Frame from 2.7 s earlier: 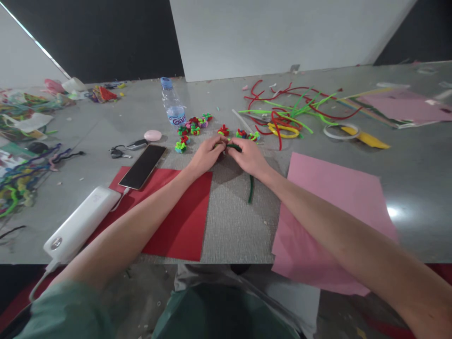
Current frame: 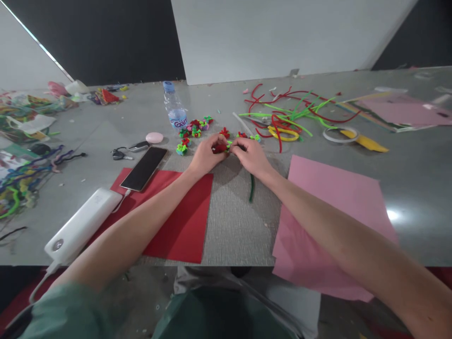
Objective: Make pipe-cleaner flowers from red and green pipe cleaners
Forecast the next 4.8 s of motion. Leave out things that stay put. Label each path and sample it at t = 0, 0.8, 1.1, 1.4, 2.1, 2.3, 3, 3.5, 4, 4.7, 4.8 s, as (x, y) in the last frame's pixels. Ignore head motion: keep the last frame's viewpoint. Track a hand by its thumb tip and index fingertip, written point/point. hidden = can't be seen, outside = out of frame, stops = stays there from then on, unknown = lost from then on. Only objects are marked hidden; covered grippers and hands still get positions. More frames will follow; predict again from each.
left hand: (226, 154)/(227, 148) (222, 153)/(225, 149) (221, 149)/(222, 143) (223, 149)/(225, 143) (226, 155)/(230, 148) (226, 156)/(230, 148) (224, 154)/(228, 142) (226, 154)/(227, 139) (219, 143)/(219, 139) (223, 148)/(221, 141) (224, 147)/(220, 141)
right hand: (232, 149)/(233, 154) (233, 148)/(236, 153) (238, 140)/(235, 139) (239, 145)/(233, 143) (255, 123)/(250, 133) (255, 128)/(252, 125) (234, 134)/(246, 148) (233, 140)/(246, 150) (234, 137)/(248, 149) stops

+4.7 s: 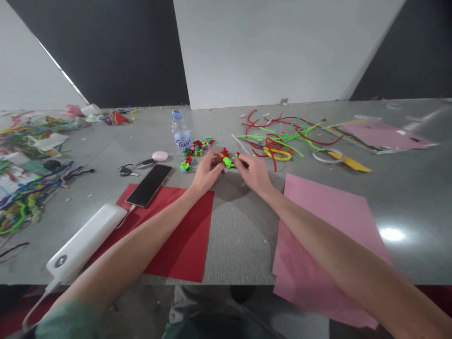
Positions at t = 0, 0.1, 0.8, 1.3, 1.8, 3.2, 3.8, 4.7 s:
left hand: (223, 167)/(222, 161) (224, 166)/(220, 161) (228, 165)/(225, 170) (229, 162)/(223, 170) (210, 154)/(208, 160) (228, 167)/(232, 162) (230, 164)/(229, 166) (230, 166)/(232, 167)
right hand: (231, 157)/(244, 169) (231, 158)/(244, 170) (236, 154)/(229, 159) (233, 164)/(230, 162) (240, 158)/(239, 155) (233, 162)/(233, 156) (232, 163)/(233, 159) (233, 167)/(234, 161)

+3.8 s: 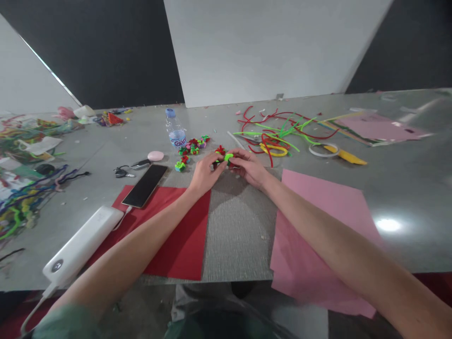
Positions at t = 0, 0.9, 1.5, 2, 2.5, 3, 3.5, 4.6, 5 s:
red and green pipe-cleaner flower with dark green stem: (227, 159) (229, 162) (230, 162) (229, 161) (228, 161) (228, 160) (226, 158) (220, 166) (222, 165)
left hand: (226, 162)/(225, 164) (226, 163)/(228, 164) (230, 166)/(230, 163) (231, 163)/(226, 167) (228, 164)/(221, 170) (220, 163)/(224, 166) (214, 157)/(216, 161) (223, 162)/(222, 162) (220, 170)/(223, 166)
right hand: (227, 161)/(229, 156) (229, 164)/(230, 159) (230, 163)/(232, 158) (229, 163)/(233, 159) (229, 163)/(233, 159) (229, 161)/(233, 157) (228, 160)/(233, 156) (225, 168)/(226, 167) (224, 167)/(227, 165)

